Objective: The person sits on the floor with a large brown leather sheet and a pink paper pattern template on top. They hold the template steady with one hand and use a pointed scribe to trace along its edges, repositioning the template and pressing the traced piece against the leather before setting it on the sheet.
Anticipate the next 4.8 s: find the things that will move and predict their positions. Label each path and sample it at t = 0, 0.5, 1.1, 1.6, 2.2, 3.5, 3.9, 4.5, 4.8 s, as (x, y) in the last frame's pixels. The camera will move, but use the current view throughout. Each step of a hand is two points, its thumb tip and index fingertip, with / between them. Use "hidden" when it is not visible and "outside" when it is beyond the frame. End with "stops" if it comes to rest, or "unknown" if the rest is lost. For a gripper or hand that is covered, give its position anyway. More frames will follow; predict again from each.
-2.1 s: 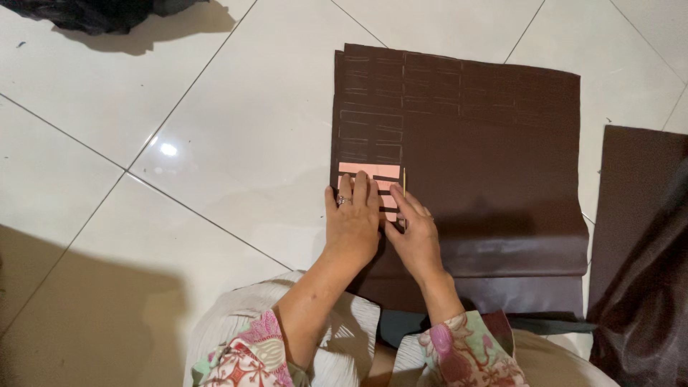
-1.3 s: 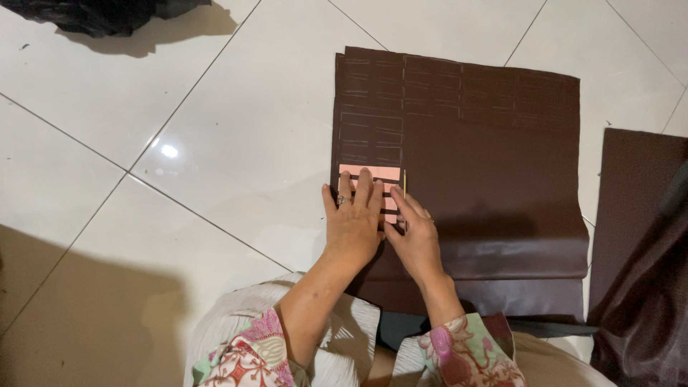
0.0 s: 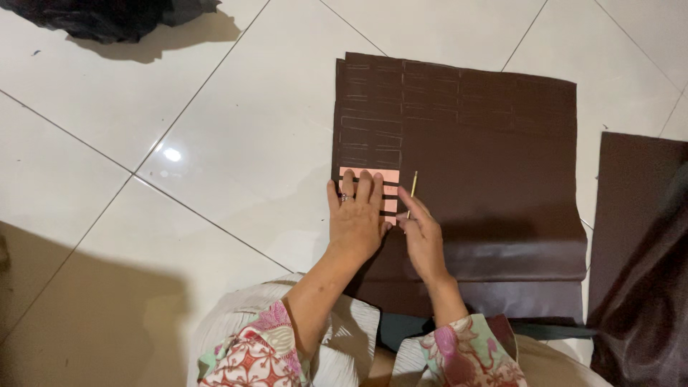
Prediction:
thin gold scribe: (413, 193) (438, 193) (433, 195) (390, 154) (387, 156) (379, 156) (381, 157) (392, 157) (400, 157)
left hand: (388, 226)/(375, 175) (390, 226)/(381, 175) (389, 228)/(383, 177) (385, 223)/(385, 189) (395, 220)/(386, 184) (388, 221)/(390, 179) (387, 220)/(389, 178) (386, 216)/(385, 175) (385, 212)/(385, 171)
right hand: (405, 220)/(399, 187) (437, 202)/(438, 180) (429, 195)/(427, 183) (378, 157)/(379, 144) (375, 158)/(374, 150) (368, 161)/(363, 156) (371, 161)/(366, 158) (383, 160)/(378, 157) (389, 160)/(384, 157)

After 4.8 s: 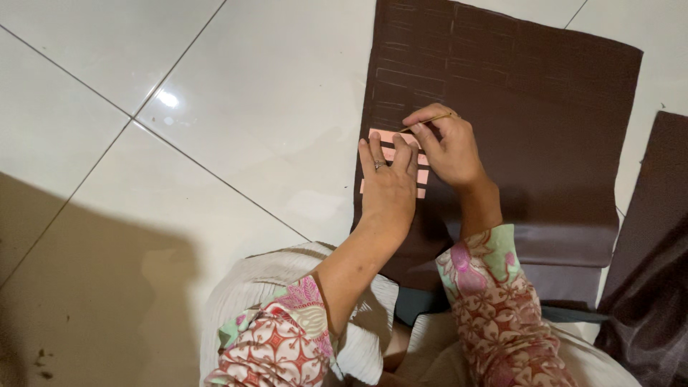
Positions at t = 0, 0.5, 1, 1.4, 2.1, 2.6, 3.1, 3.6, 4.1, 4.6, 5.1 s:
thin gold scribe: (428, 123) (440, 125) (454, 129) (461, 131) (407, 115) (403, 116) (418, 122) (445, 127) (464, 132) (456, 127) (417, 121)
right hand: (416, 125)/(410, 121) (430, 128)/(424, 123) (443, 129)/(439, 128) (451, 132)/(446, 128) (396, 117)/(391, 112) (394, 120)/(386, 117) (409, 126)/(402, 121) (437, 130)/(429, 126) (453, 134)/(446, 130) (443, 123)/(441, 116) (398, 118)/(397, 109)

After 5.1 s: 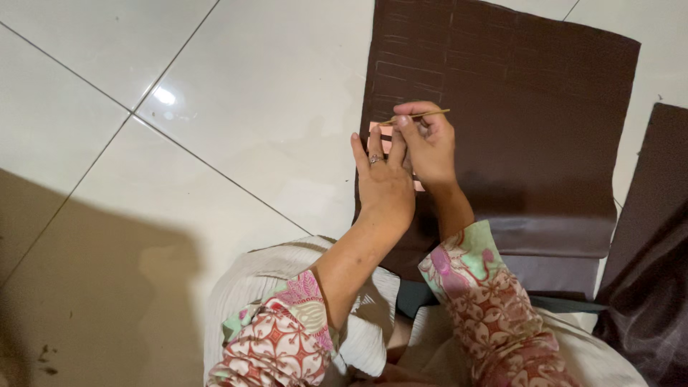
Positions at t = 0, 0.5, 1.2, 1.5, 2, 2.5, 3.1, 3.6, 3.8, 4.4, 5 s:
thin gold scribe: (416, 115) (407, 118) (401, 121) (401, 125) (401, 121) (446, 111) (436, 128) (410, 135) (407, 136) (466, 139) (459, 145)
left hand: (407, 182)/(406, 144) (405, 186)/(395, 168) (402, 188)/(395, 146) (402, 186)/(394, 141) (399, 188)/(394, 144) (399, 167)/(407, 126) (383, 163)/(375, 76) (371, 154)/(379, 77) (370, 157)/(379, 78) (413, 188)/(415, 137) (425, 183)/(417, 130)
right hand: (397, 112)/(396, 103) (391, 112)/(388, 104) (389, 119)/(384, 112) (388, 122)/(382, 120) (389, 119)/(383, 114) (437, 102)/(440, 90) (426, 109)/(433, 98) (388, 120)/(388, 110) (386, 122)/(383, 113) (455, 124)/(459, 115) (452, 126)/(453, 118)

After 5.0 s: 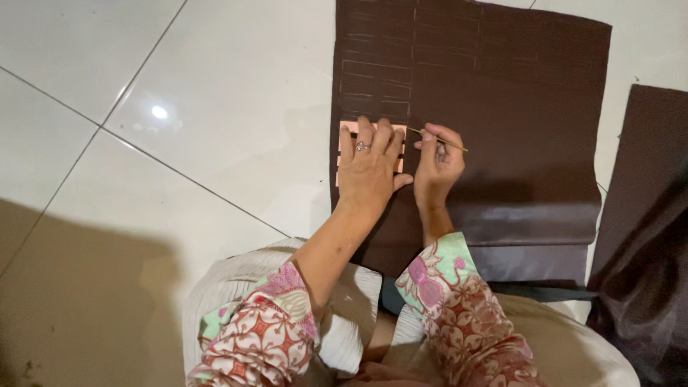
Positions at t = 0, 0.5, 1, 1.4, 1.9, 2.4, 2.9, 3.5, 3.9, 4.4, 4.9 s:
thin gold scribe: (437, 140) (433, 142) (434, 145) (434, 146) (432, 144) (434, 146) (424, 150) (407, 150) (407, 151) (419, 152) (425, 150)
left hand: (409, 179)/(397, 127) (403, 183)/(395, 130) (402, 183)/(394, 131) (400, 184)/(394, 131) (398, 184)/(395, 131) (393, 181)/(395, 134) (382, 174)/(392, 136) (370, 163)/(393, 95) (371, 158)/(393, 95) (369, 164)/(393, 100) (368, 160)/(393, 102)
right hand: (430, 121)/(430, 113) (424, 124)/(422, 120) (425, 126)/(424, 123) (424, 127)/(422, 125) (423, 127)/(420, 125) (424, 128)/(421, 126) (410, 135)/(408, 134) (394, 142)/(391, 141) (393, 143)/(389, 143) (408, 140)/(402, 139) (419, 135)/(412, 136)

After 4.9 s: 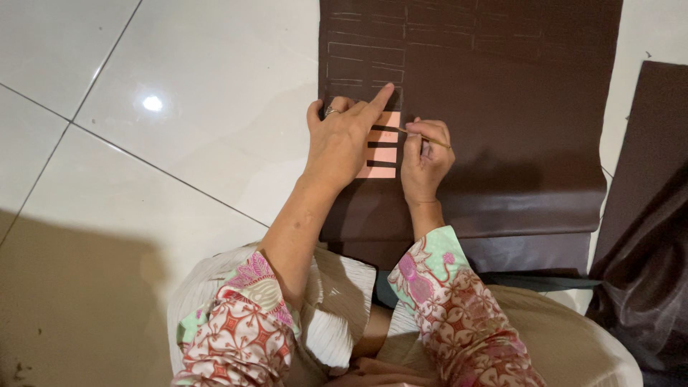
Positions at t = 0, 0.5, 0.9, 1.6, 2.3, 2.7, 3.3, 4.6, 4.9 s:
thin gold scribe: (421, 137) (441, 128) (414, 130) (416, 132) (427, 136) (436, 137) (422, 148) (421, 152) (426, 152)
left hand: (363, 148)/(387, 86) (366, 156)/(387, 88) (370, 152)/(390, 86) (366, 143)/(389, 97) (373, 138)/(389, 102) (376, 145)/(389, 105) (374, 146)/(391, 102) (380, 140)/(392, 104) (378, 139)/(393, 105)
right hand: (415, 121)/(407, 122) (426, 113)/(428, 109) (398, 119)/(397, 116) (402, 117)/(399, 119) (414, 113)/(418, 120) (420, 113)/(427, 118) (405, 134)/(407, 134) (412, 135)/(410, 140) (415, 136)/(416, 142)

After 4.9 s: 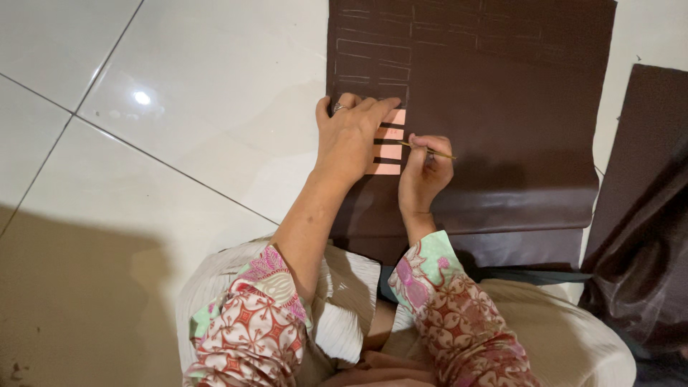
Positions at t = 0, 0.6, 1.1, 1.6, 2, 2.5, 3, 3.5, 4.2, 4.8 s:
thin gold scribe: (427, 149) (450, 143) (401, 159) (398, 142) (495, 174) (513, 179) (485, 173) (450, 170) (442, 137) (386, 98)
left hand: (379, 136)/(395, 103) (376, 145)/(392, 99) (367, 139)/(389, 97) (322, 114)/(344, 76) (367, 273)/(387, 260) (369, 269)/(377, 258) (376, 266)/(388, 252) (333, 118)/(240, 75) (352, 116)/(256, 80) (360, 119)/(263, 83)
right hand: (416, 134)/(417, 139) (444, 138)/(429, 128) (402, 168)/(394, 133) (402, 154)/(391, 120) (493, 158)/(465, 141) (530, 159)/(506, 155) (473, 163)/(470, 147) (432, 165)/(432, 156) (418, 134)/(435, 129) (366, 100)/(376, 95)

